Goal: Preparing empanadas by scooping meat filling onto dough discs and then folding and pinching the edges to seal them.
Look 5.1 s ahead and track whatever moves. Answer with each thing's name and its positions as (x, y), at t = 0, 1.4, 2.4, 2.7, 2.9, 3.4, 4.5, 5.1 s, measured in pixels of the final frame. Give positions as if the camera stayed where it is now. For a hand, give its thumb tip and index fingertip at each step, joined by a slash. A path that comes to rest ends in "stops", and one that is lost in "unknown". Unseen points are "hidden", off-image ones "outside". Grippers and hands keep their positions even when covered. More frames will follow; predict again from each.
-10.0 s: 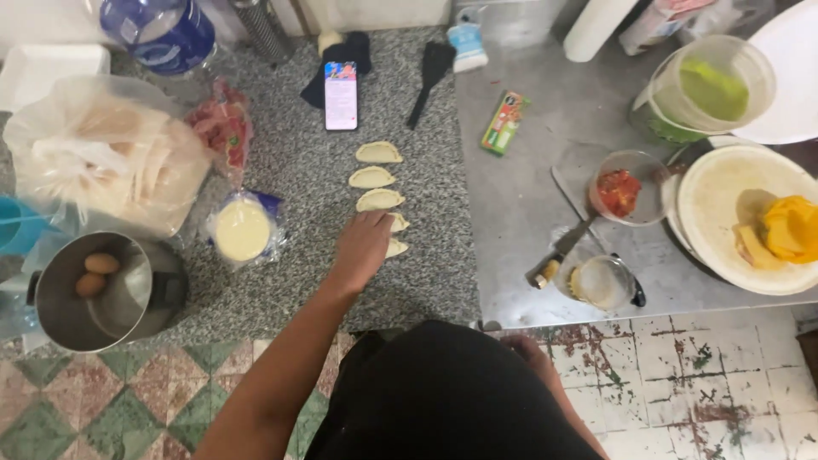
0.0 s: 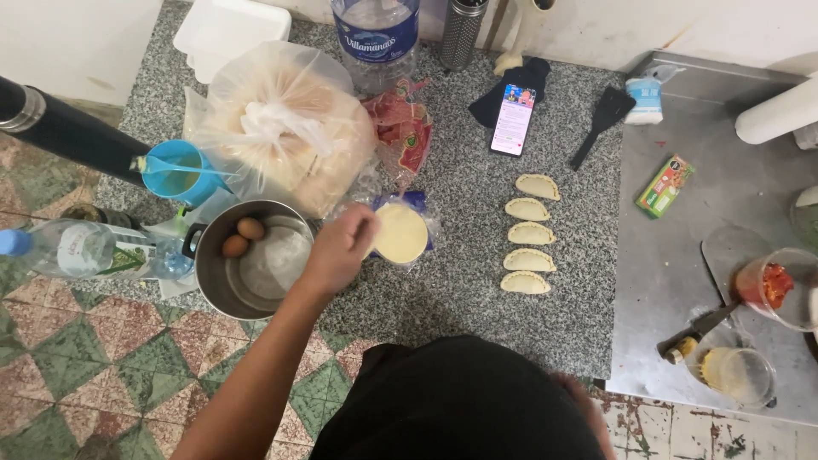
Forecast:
round dough disc: (399, 233) (506, 278) (590, 435) outside outside outside outside outside
clear plastic separator film: (395, 231) (487, 280) (364, 170) hidden hidden hidden hidden hidden
left hand: (376, 224)/(376, 228) (464, 273)/(473, 280) (356, 192)/(363, 184) (424, 276)/(427, 259) (539, 434)/(538, 419) outside outside outside
right hand: (543, 375)/(543, 365) (535, 276)/(527, 265) (618, 456)/(615, 442) outside outside outside outside outside

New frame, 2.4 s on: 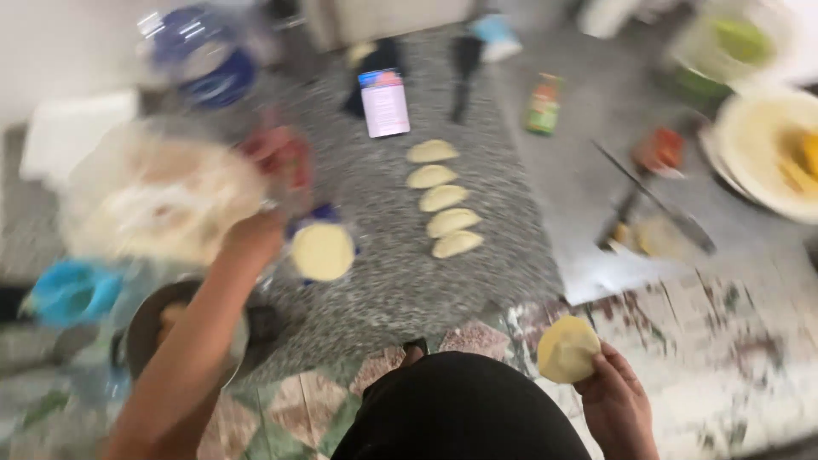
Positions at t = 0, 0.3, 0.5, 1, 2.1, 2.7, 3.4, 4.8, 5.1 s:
round dough disc: (567, 350) outside outside outside outside outside outside outside outside
left hand: (269, 231)/(275, 220) (364, 278)/(362, 261) (525, 371)/(522, 358) outside outside outside outside outside outside
right hand: (596, 356)/(591, 345) outside/(639, 454) outside outside outside outside outside outside outside

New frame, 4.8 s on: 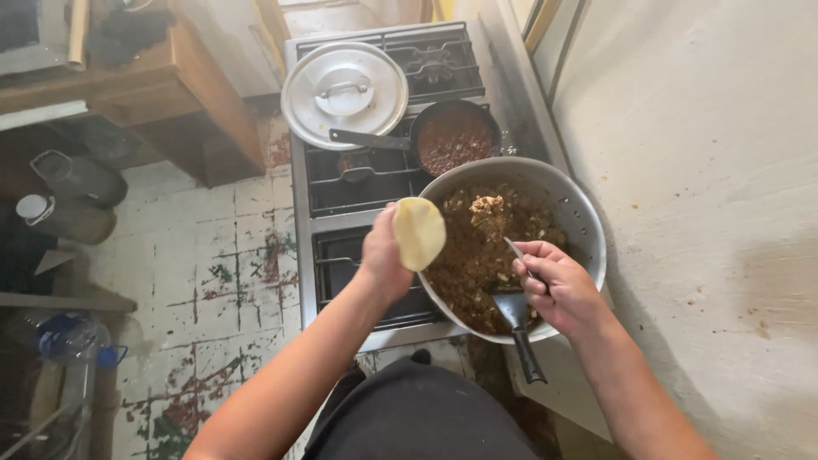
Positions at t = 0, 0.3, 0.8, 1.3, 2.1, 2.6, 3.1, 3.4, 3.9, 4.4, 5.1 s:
round dough disc: (419, 233) (486, 217) (476, 210) (475, 215) (466, 211) (448, 217) (445, 215) (444, 218) (440, 230) (457, 243) (477, 245)
metal spoon: (509, 243) (505, 229) (490, 232) (498, 243) (496, 255) (511, 266) (489, 272) (536, 278) (533, 278) hidden hidden
left hand: (391, 207)/(415, 205) (458, 185)/(477, 193) (443, 182)/(468, 184) (440, 185)/(479, 183) (432, 182)/(456, 184) (412, 191)/(450, 186) (408, 191)/(442, 185) (408, 190)/(446, 185) (406, 197)/(449, 194) (425, 207)/(467, 206) (457, 240)/(465, 218)
right hand: (525, 258)/(517, 248) (513, 257)/(506, 237) (506, 282)/(497, 253) (501, 268)/(493, 244) (525, 306)/(511, 272) (539, 297)/(525, 283) (530, 296)/(508, 285) (554, 294)/(552, 296) (545, 297)/(548, 294) (488, 236)/(483, 241) (493, 247)/(497, 236)

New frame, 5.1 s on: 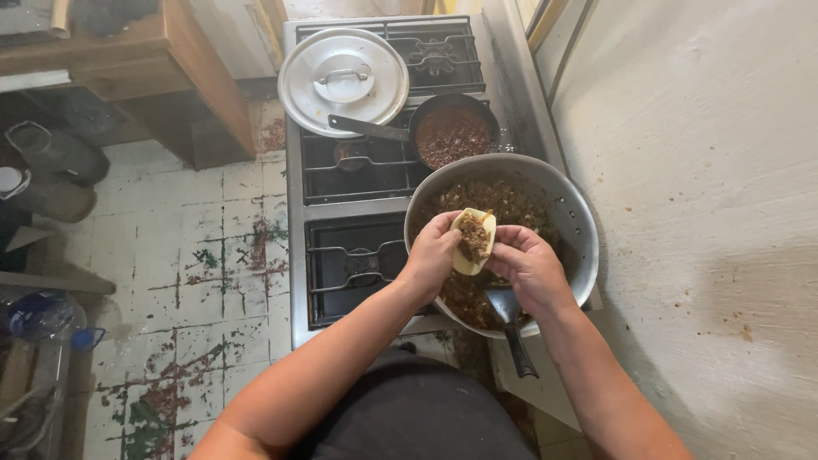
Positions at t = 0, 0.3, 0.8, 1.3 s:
round dough disc: (473, 240) (481, 245) (495, 246) (484, 248)
left hand: (453, 234)/(462, 213) (473, 238)/(482, 213) (484, 252)/(498, 223) (472, 241)/(485, 227)
right hand: (490, 243)/(494, 232) (491, 235)/(499, 231) (494, 233)/(500, 235) (501, 241)/(514, 230)

